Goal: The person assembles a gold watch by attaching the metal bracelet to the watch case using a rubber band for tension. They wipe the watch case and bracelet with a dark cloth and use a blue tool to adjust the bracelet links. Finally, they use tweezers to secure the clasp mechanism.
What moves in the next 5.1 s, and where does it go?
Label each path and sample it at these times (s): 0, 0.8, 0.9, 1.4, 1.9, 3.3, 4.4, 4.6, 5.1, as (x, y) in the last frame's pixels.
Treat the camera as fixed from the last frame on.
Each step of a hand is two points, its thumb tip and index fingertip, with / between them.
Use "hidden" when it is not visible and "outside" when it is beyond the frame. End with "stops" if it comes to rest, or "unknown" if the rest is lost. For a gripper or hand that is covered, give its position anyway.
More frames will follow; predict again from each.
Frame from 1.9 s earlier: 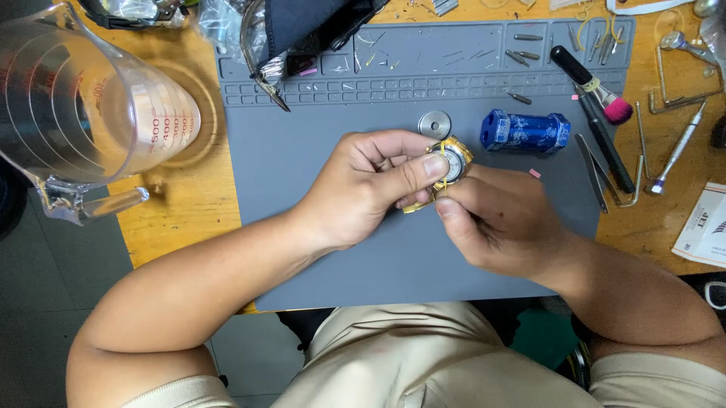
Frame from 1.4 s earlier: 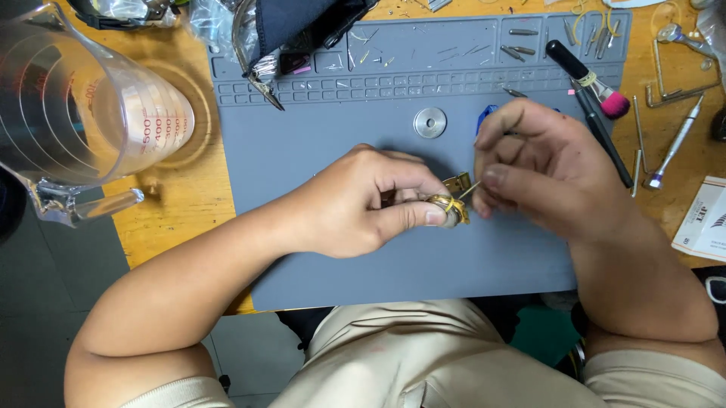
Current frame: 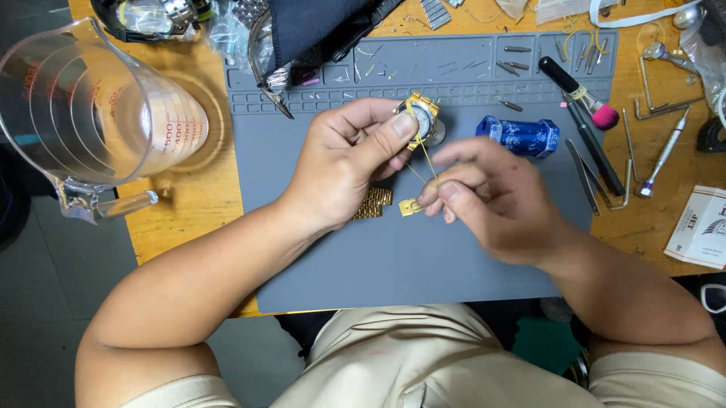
gold watch case: (417, 119) (421, 129) (422, 131) (453, 209) (431, 143) (438, 179) (427, 138) (425, 130) (426, 138)
yellow rubber band: (427, 159) (423, 165) (423, 165) (478, 197) (429, 165) (444, 177) (428, 160) (424, 151) (422, 165)
left hand: (407, 124)/(416, 125) (411, 133)/(422, 130) (412, 138)/(426, 134) (448, 218)/(454, 216) (424, 148)/(432, 144) (431, 187)/(431, 187) (423, 144)/(428, 136) (412, 136)/(421, 127) (415, 145)/(428, 135)
right hand: (445, 186)/(436, 164) (428, 204)/(414, 200) (432, 198)/(417, 193) (499, 164)/(504, 138) (431, 200)/(421, 194) (484, 186)/(509, 188) (436, 213)/(424, 205) (433, 205)/(414, 189) (439, 220)/(408, 207)

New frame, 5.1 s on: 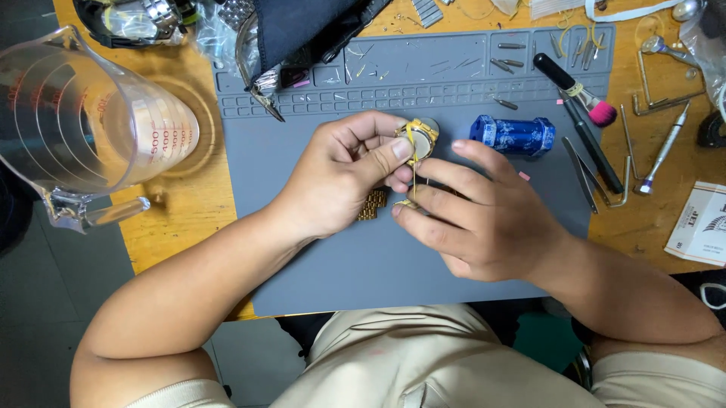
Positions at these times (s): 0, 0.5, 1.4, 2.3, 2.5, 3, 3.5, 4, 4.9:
gold watch case: (417, 139) (415, 138) (432, 183) (420, 149) (427, 153) (431, 145) (436, 144) (429, 146) (437, 178)
yellow rubber band: (414, 168) (413, 168) (454, 177) (454, 148) (457, 149) (454, 151) (457, 141) (451, 149) (456, 153)
left hand: (407, 147)/(420, 137) (404, 144)/(416, 140) (416, 185)/(430, 178) (401, 146)/(420, 134) (408, 149)/(426, 140) (421, 152)/(431, 136) (426, 157)/(428, 137) (426, 154)/(432, 136) (420, 164)/(442, 158)
right hand: (432, 224)/(401, 210) (421, 236)/(391, 231) (521, 171)/(501, 141) (556, 182)/(536, 51) (557, 181)/(539, 46) (480, 177)/(528, 54) (461, 156)/(487, 75) (499, 182)/(512, 75) (564, 173)/(551, 45)

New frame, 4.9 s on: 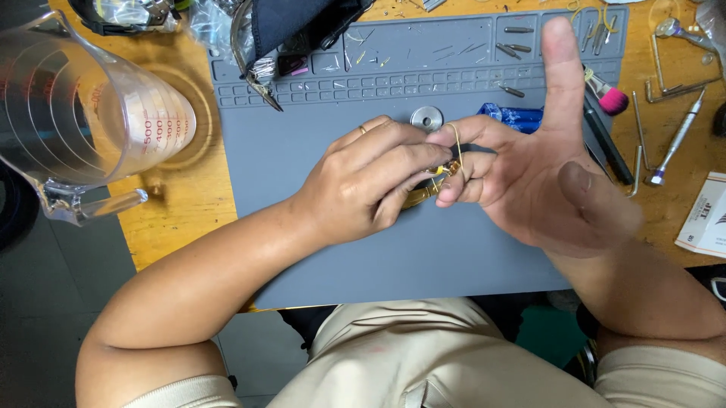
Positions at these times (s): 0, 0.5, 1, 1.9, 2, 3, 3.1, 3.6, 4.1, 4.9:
gold watch case: (437, 175) (421, 150) (424, 154) (427, 147) (431, 153) (441, 174) (441, 178) (439, 196) (437, 185) (440, 176)
yellow rubber band: (457, 148) (450, 142) (448, 146) (432, 143) (437, 149) (442, 174) (441, 179) (438, 197) (438, 185) (446, 178)
left hand: (419, 160)/(442, 154) (429, 159)/(435, 140) (430, 158)/(434, 149) (427, 161)/(419, 146) (429, 169)/(424, 150) (423, 194)/(438, 147) (421, 198)/(439, 154) (416, 211)/(432, 168) (412, 194)/(433, 156) (425, 190)/(432, 177)
right hand: (571, 170)/(559, 32) (529, 191)/(564, 50) (465, 199)/(528, 93) (455, 166)/(454, 129) (447, 167)/(451, 134) (457, 191)/(463, 156) (455, 197)/(463, 163) (449, 214)/(461, 183) (452, 207)/(467, 169) (447, 176)/(450, 162)

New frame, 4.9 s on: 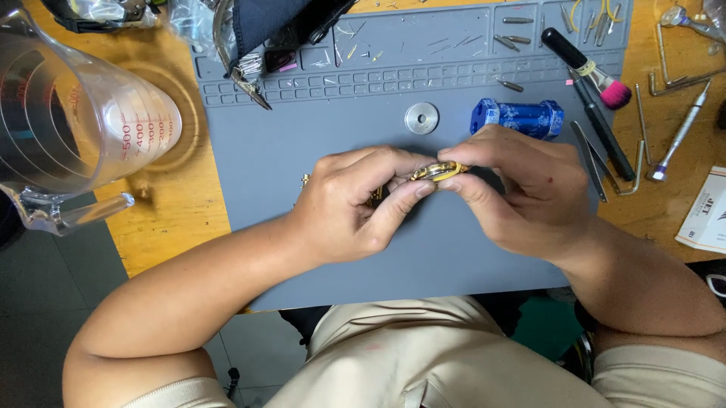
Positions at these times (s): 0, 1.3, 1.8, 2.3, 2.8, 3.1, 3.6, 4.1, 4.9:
gold watch case: (438, 171) (332, 147) (293, 145) (321, 163) (383, 156) (370, 149) stops
yellow rubber band: (445, 173) (341, 141) (304, 134) (330, 158) (356, 150) (369, 146) stops
gold link bracelet half: hidden (338, 205) (306, 195) (425, 163) (481, 145) (490, 143) (506, 139) (515, 158) hidden
dark navy cloth: (285, 20) (285, 20) (285, 20) (285, 20) (285, 20) (299, 19) (305, 25) (360, 168) (496, 162)
left hand: (422, 186)/(430, 172) (320, 168)/(318, 138) (262, 177)/(271, 142) (305, 179)/(317, 156) (383, 165)/(394, 145) (300, 49)/(239, 28) (320, 57)/(278, 96) (395, 250)/(313, 261) (564, 317)/(574, 215)
right hand: (445, 171)/(449, 156) (377, 237)/(370, 214) (318, 209)/(311, 180) (426, 168)/(422, 157) (484, 140)/(477, 127) (492, 138)/(486, 133) (515, 132)/(522, 120) (530, 142)/(558, 150) (514, 168)/(526, 168)

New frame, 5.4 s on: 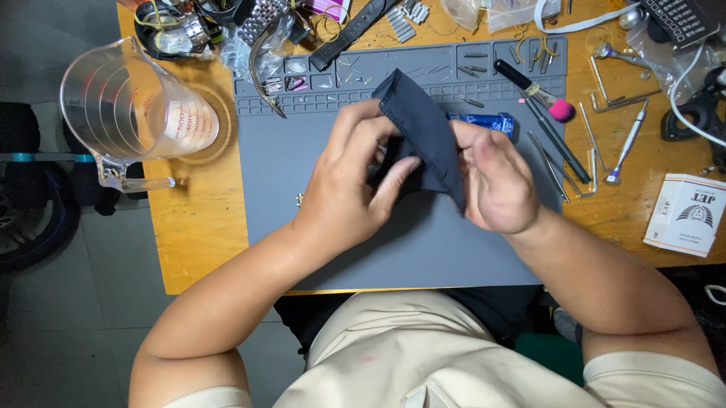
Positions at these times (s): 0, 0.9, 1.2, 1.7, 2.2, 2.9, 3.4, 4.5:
gold link bracelet half: hidden (422, 170) hidden hidden hidden hidden hidden (475, 163)
dark navy cloth: (420, 136) (388, 135) (408, 151) (435, 135) (438, 161) (455, 182) (447, 186) (459, 179)
left hand: (411, 160)/(401, 134) (361, 148)/(366, 143) (376, 160)/(388, 154) (360, 152)/(384, 135) (349, 160)/(356, 147) (382, 175)/(379, 165) (385, 168)/(388, 157) (384, 223)/(388, 218)
right hand: (482, 136)/(419, 146) (467, 143)/(463, 144) (410, 167)/(410, 150) (440, 170)/(458, 168) (419, 188)/(429, 157) (432, 187)/(433, 162) (419, 191)/(405, 165) (446, 181)/(446, 168)

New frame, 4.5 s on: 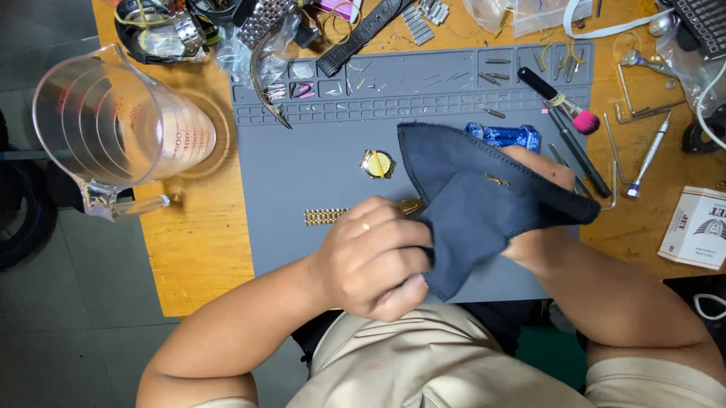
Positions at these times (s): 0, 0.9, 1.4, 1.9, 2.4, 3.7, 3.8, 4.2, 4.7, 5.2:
dark navy cloth: (482, 202) (497, 160) (455, 205) (449, 240) (431, 224) (415, 206) (409, 203) (409, 211) (411, 218) (415, 214)
left hand: (424, 274)/(424, 264) (421, 228)/(406, 227) (393, 184)/(414, 172) (429, 218)/(438, 177) (408, 189)/(412, 188) (401, 187)/(402, 184) (390, 181)/(395, 176) (409, 187)/(414, 181) (402, 190)/(417, 192) (398, 181)/(404, 199)
right hand: (464, 198)/(464, 185) (479, 166)/(485, 134) (447, 184)/(450, 204) (424, 206)/(411, 204) (445, 189)/(446, 222) (429, 187)/(437, 210) (430, 189)/(439, 212) (425, 207)/(443, 230) (435, 201)/(420, 207) (439, 197)/(438, 214)

